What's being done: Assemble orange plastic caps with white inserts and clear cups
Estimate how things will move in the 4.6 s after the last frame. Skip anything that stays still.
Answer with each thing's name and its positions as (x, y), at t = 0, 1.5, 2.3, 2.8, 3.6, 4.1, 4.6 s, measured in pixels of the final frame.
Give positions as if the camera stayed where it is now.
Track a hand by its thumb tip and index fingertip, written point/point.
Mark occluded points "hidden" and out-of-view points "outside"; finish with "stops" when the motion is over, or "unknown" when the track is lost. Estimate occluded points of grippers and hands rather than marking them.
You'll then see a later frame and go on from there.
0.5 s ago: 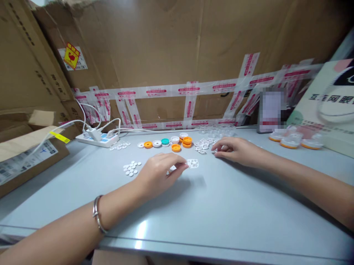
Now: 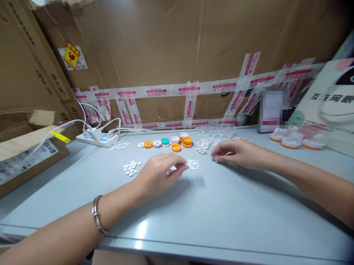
orange cap with white insert: (173, 169) (173, 169) (173, 169) (172, 167) (172, 168) (171, 167) (172, 160)
white plastic basket holder: (192, 163) (196, 170) (198, 161) (174, 160) (173, 163) (173, 162) (175, 155)
small white perforated cover: (215, 158) (202, 169) (202, 161) hidden hidden hidden hidden
left hand: (186, 166)/(185, 169) (189, 169)/(191, 174) (182, 164)/(177, 157) (178, 175)/(172, 167) (179, 174)/(171, 170) (177, 173)/(172, 168) (178, 168)/(176, 158)
right hand: (216, 159)/(213, 159) (200, 179)/(201, 169) (199, 165)/(198, 161) (174, 159)/(174, 161) (175, 163)/(172, 167) (194, 128)/(192, 128) (212, 133)/(212, 132)

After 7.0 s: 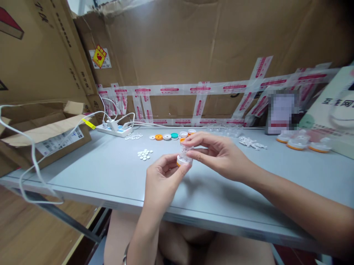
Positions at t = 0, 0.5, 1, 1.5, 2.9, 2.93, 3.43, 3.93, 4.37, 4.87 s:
orange cap with white insert: (184, 162) (185, 162) (186, 164) (185, 162) (182, 162) (181, 162) (182, 164) (272, 129) (284, 143) (296, 144)
white plastic basket holder: (184, 155) (185, 154) (187, 156) (186, 154) (184, 152) (184, 152) (189, 156) (282, 125) (287, 135) (301, 138)
clear plastic cup: (185, 149) (185, 150) (188, 154) (185, 152) (184, 150) (184, 150) (190, 154) (284, 124) (290, 133) (303, 137)
left hand: (190, 163)/(184, 157) (190, 163)/(184, 157) (192, 164)/(186, 159) (191, 164)/(185, 159) (188, 163)/(181, 159) (189, 163)/(181, 159) (185, 166)/(180, 162) (190, 166)/(184, 159) (189, 167)/(189, 163) (178, 165)/(181, 163)
right hand: (187, 155)/(185, 151) (184, 155)/(189, 151) (186, 150)/(193, 148) (187, 150)/(189, 148) (186, 154)/(179, 144) (184, 158)/(178, 147) (181, 169)/(186, 160) (269, 125)/(275, 124) (279, 139)/(287, 135) (285, 142)/(299, 136)

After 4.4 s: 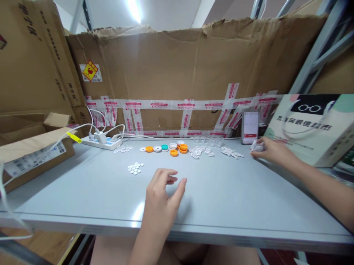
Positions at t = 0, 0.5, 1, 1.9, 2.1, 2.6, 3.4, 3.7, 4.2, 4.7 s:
orange cap with white insert: (256, 153) (265, 153) stops
white plastic basket holder: (258, 146) (268, 148) hidden hidden hidden hidden hidden hidden hidden hidden
clear plastic cup: (259, 145) (269, 147) (265, 150) stops
white disc with stem: hidden hidden (113, 148) (157, 169) (173, 176) stops
orange plastic cap: (149, 149) (149, 149) (149, 149) (149, 149) (150, 149) (151, 144) (174, 177) stops
left hand: (181, 180)/(180, 176) (170, 179)/(173, 177) (118, 149)/(116, 146) (175, 175)/(170, 174) (154, 150)/(151, 147) (156, 148)/(155, 144) (173, 176)/(176, 164) (133, 155)/(134, 156) (121, 162)/(122, 162) (124, 160)/(124, 161)
right hand: (252, 150)/(257, 146) (257, 152)/(266, 147) (261, 144)/(271, 144) (257, 145)/(262, 147) (258, 144)/(262, 145) (257, 144)/(260, 145) unknown

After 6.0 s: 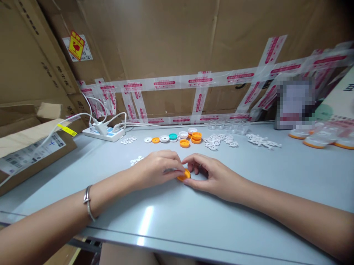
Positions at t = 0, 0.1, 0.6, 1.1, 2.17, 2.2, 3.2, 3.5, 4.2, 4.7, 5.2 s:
small white gear disc: hidden hidden hidden hidden hidden hidden (151, 157) (180, 172) stops
left hand: (182, 173)/(186, 175) (180, 173)/(185, 175) (176, 177)/(185, 176) (177, 178)/(186, 177) (175, 182)/(187, 177) (172, 178)/(184, 173) (151, 159)/(153, 162) (180, 172)/(180, 175) (181, 174)/(177, 174) (176, 168)/(174, 165) (141, 168)/(142, 169)
right hand: (184, 181)/(182, 168) (185, 181)/(183, 166) (186, 178)/(186, 174) (186, 179)/(185, 176) (186, 179)/(184, 177) (187, 179)/(184, 176) (185, 179)/(182, 173) stops

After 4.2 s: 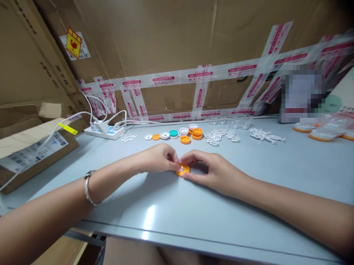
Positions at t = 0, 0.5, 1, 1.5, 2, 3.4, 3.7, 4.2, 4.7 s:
small white gear disc: hidden hidden hidden (145, 163) (190, 156) (187, 169) (186, 168) (187, 171) (191, 172)
left hand: (181, 170)/(177, 169) (176, 164)/(174, 161) (141, 165)/(143, 166) (141, 162)/(144, 165) (193, 153)/(189, 149) (185, 175)/(185, 168) (185, 175)/(186, 168) stops
right hand: (185, 174)/(180, 167) (185, 174)/(181, 168) (184, 175)/(182, 168) (187, 162)/(186, 154) (194, 161)/(189, 157) (191, 169)/(182, 170) (195, 170)/(184, 173) (195, 176)/(189, 181) (187, 177)/(186, 170)

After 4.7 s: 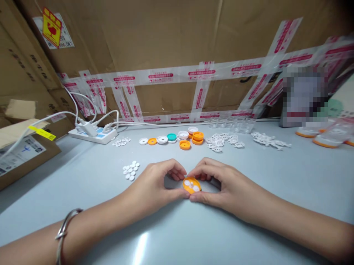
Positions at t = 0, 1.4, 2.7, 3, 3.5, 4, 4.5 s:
orange plastic cap: (192, 186) (208, 168) (211, 169) (211, 169) (211, 170) (210, 171) (212, 173)
small white gear disc: (196, 188) (210, 168) hidden hidden hidden hidden hidden
round white cap insert: (162, 139) (193, 157) (200, 162) (202, 164) (202, 166) (201, 167) (203, 170)
left hand: (191, 193)/(187, 181) (196, 155)/(194, 156) (207, 169)/(200, 160) (212, 172)/(199, 162) (209, 173)/(199, 164) (210, 176)/(198, 168) (213, 183)/(200, 170)
right hand: (192, 196)/(190, 185) (202, 180)/(200, 161) (200, 181)/(210, 162) (200, 181)/(211, 163) (201, 180)/(212, 165) (204, 180)/(210, 167) (204, 182)/(215, 168)

